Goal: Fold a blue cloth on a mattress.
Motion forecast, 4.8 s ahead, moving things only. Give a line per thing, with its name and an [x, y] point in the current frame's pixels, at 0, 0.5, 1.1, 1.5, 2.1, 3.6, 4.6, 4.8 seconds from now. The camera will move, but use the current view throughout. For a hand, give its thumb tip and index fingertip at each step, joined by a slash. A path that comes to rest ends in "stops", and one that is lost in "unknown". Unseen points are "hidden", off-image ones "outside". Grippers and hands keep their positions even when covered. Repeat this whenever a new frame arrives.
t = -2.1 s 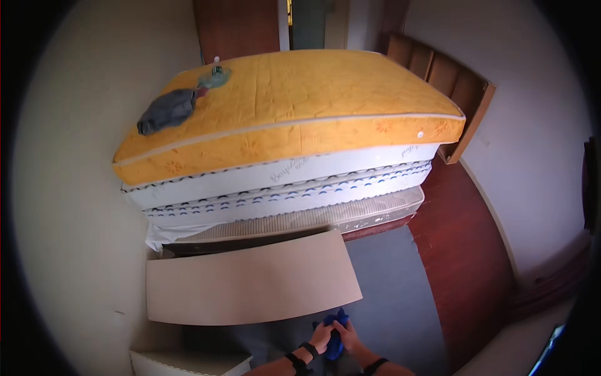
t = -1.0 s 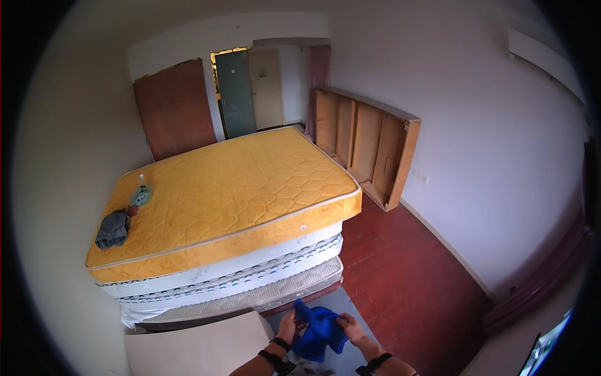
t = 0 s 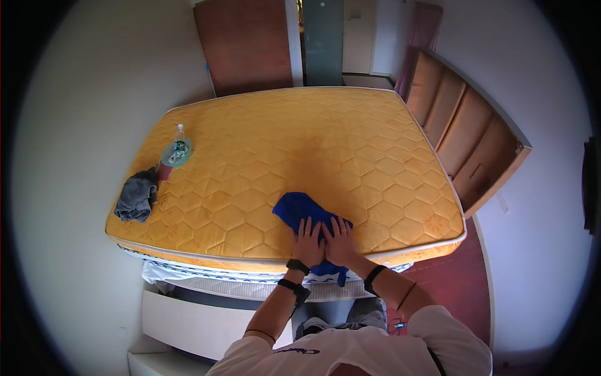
blue cloth: [310, 222] [320, 223] [324, 221] [277, 232] [401, 222] [423, 193] [392, 134] [388, 123]
left hand: [322, 239]/[317, 221] [335, 234]/[328, 218] [335, 239]/[329, 221] [292, 249]/[284, 233] [409, 245]/[405, 225] [423, 177]/[417, 165] [404, 137]/[392, 131] [401, 127]/[389, 122]
right hand: [325, 243]/[324, 224] [339, 236]/[334, 222] [337, 241]/[337, 224] [294, 251]/[291, 234] [414, 243]/[414, 227] [473, 215]/[469, 211] [426, 149]/[422, 150] [418, 143]/[414, 144]

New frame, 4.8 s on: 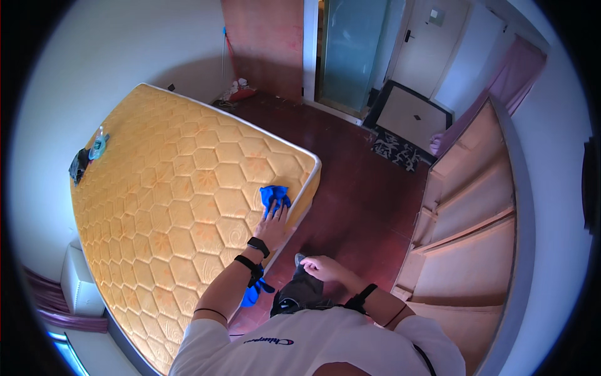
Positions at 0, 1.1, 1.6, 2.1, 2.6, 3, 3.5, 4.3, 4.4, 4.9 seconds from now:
blue cloth: [273, 209] [251, 208] [274, 185] [268, 186] [236, 167] [312, 126] [391, 82] [389, 63] [386, 55] [387, 18]
left hand: [294, 227]/[283, 205] [215, 173]/[198, 169] [285, 174]/[268, 168] [274, 163]/[251, 155] [237, 157]/[225, 149] [314, 117]/[316, 108] [383, 76]/[385, 70] [385, 64]/[385, 64] [385, 57]/[383, 56] [381, 37]/[379, 31]
right hand: [307, 268]/[303, 263] [287, 179]/[279, 165] [308, 194]/[298, 189] [335, 180]/[328, 182] [348, 136]/[342, 138] [351, 125]/[344, 121] [395, 88]/[394, 88] [391, 63]/[391, 55] [390, 56]/[389, 48] [385, 22]/[389, 18]

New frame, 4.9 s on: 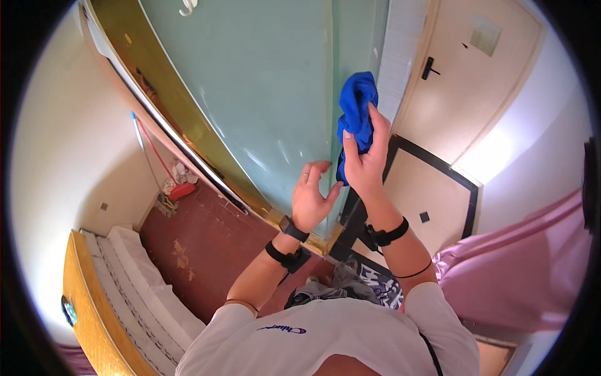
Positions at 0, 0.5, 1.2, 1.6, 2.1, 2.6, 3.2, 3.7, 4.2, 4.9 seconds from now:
blue cloth: [357, 115] [353, 141] [363, 181] [372, 157] [371, 171] [358, 193] [352, 193] [344, 222] outside outside
left hand: [336, 185]/[327, 166] [331, 180]/[323, 180] [332, 184]/[324, 186] [331, 186]/[325, 187] [332, 186]/[326, 188] [330, 186]/[324, 186] [329, 200]/[334, 189] [340, 246]/[344, 236] outside outside
right hand: [348, 135]/[367, 111] [339, 157]/[354, 139] [335, 191]/[353, 162] [343, 168]/[359, 130] [345, 177]/[358, 148] [333, 197]/[353, 173] [356, 172]/[360, 168] [336, 224]/[350, 220] outside outside

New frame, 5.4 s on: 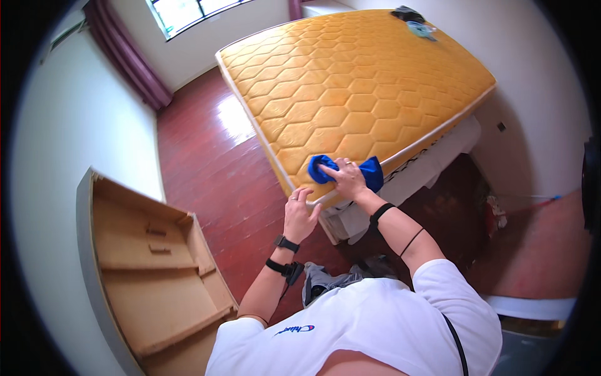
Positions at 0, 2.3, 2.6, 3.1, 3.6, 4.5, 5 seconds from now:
blue cloth: [346, 172] [404, 124] [343, 140] [435, 100] [426, 117] [462, 102] [391, 109]
left hand: [318, 205]/[311, 191] [336, 171]/[320, 156] [332, 169]/[315, 156] [311, 172]/[294, 163] [356, 150]/[340, 139] [386, 152]/[377, 137] [385, 149]/[376, 139]
right hand: [336, 178]/[322, 165] [387, 119]/[387, 108] [323, 157]/[310, 145] [422, 93]/[421, 87] [411, 115]/[408, 104] [455, 100]/[458, 96] [373, 120]/[367, 109]

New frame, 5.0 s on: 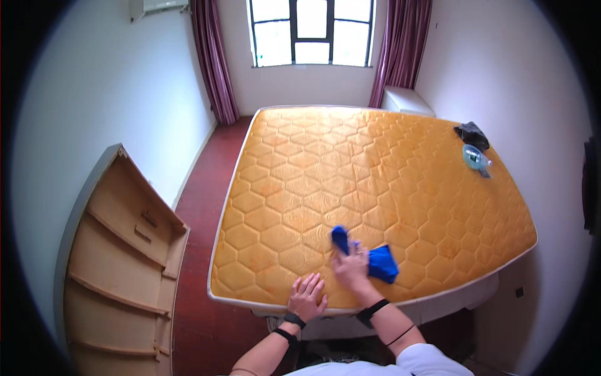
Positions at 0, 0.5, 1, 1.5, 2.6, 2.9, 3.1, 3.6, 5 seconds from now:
blue cloth: [366, 257] [427, 254] [458, 264] [438, 259] [438, 254] [499, 252] [492, 257] [420, 268] [484, 252]
left hand: [325, 296]/[322, 282] [314, 295]/[313, 284] [304, 294]/[303, 280] [345, 295]/[335, 279] [356, 293]/[348, 280] [357, 294]/[351, 281] [359, 294]/[353, 280] [357, 293]/[351, 280] [343, 274]/[345, 278]
right hand: [336, 260]/[339, 245] [407, 254]/[407, 244] [440, 261]/[444, 252] [419, 267]/[417, 256] [422, 266]/[420, 254] [485, 249]/[489, 240] [478, 249]/[483, 241] [402, 287]/[399, 276] [470, 246]/[474, 237]

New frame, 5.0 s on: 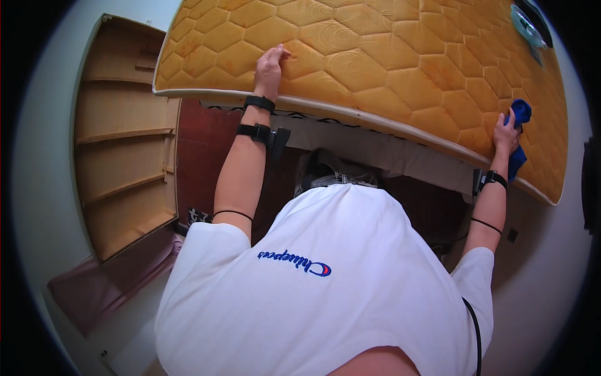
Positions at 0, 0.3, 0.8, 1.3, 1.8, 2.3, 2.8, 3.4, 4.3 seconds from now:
blue cloth: [516, 137] [491, 121] [383, 76] [488, 135] [366, 76] [499, 127] [352, 67] [520, 131] [489, 105]
left hand: [280, 46]/[288, 53] [245, 55]/[258, 60] [257, 55]/[268, 58] [264, 56]/[275, 57] [260, 57]/[269, 57] [249, 59]/[252, 60] [260, 67]/[259, 66] [263, 70]/[258, 69] [292, 70]/[275, 44]
right hand: [502, 113]/[510, 107] [466, 94]/[476, 86] [354, 83]/[352, 63] [467, 110]/[479, 105] [335, 77]/[333, 58] [482, 100]/[493, 94] [312, 74]/[318, 66] [499, 98]/[509, 94] [464, 85]/[472, 73]

